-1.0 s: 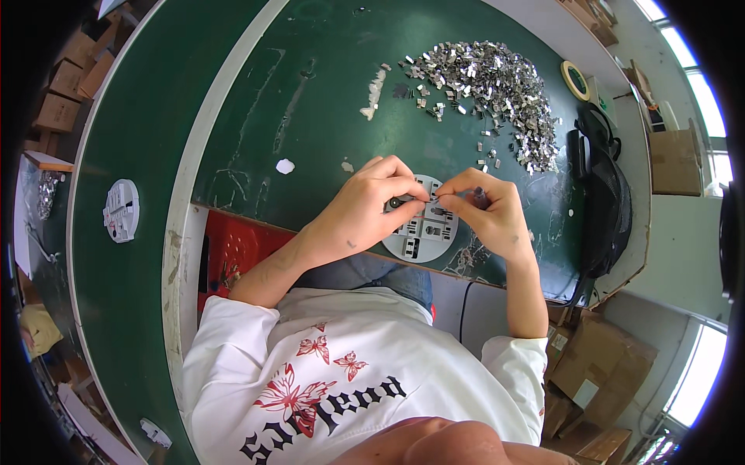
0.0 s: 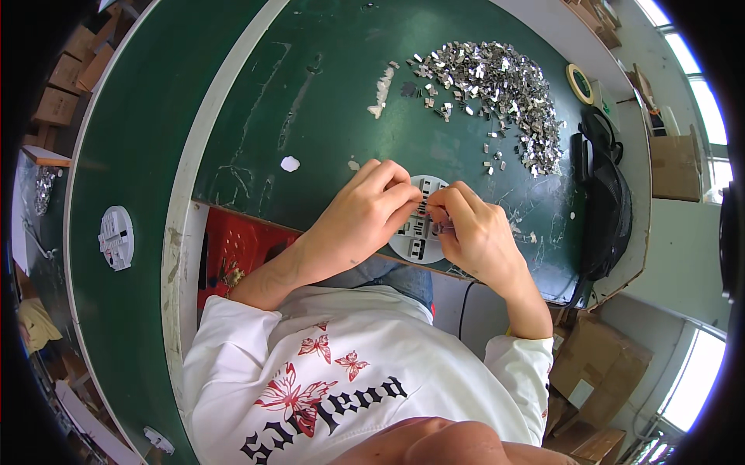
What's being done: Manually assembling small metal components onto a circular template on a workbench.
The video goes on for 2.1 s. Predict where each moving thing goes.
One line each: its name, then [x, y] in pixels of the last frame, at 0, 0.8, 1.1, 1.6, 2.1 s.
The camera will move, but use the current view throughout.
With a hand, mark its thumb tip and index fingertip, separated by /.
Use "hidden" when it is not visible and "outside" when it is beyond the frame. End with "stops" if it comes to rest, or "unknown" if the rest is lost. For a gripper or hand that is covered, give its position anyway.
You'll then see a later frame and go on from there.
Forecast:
handful of small metal parts: hidden [478, 198] [531, 181] [498, 187] [521, 178]
left hand: [411, 209]/[417, 198] [411, 238]/[416, 186] [420, 267]/[425, 175] stops
right hand: [446, 220]/[438, 205] [460, 187]/[469, 205] [513, 151]/[501, 209] [472, 160]/[478, 215] [499, 169]/[500, 155]

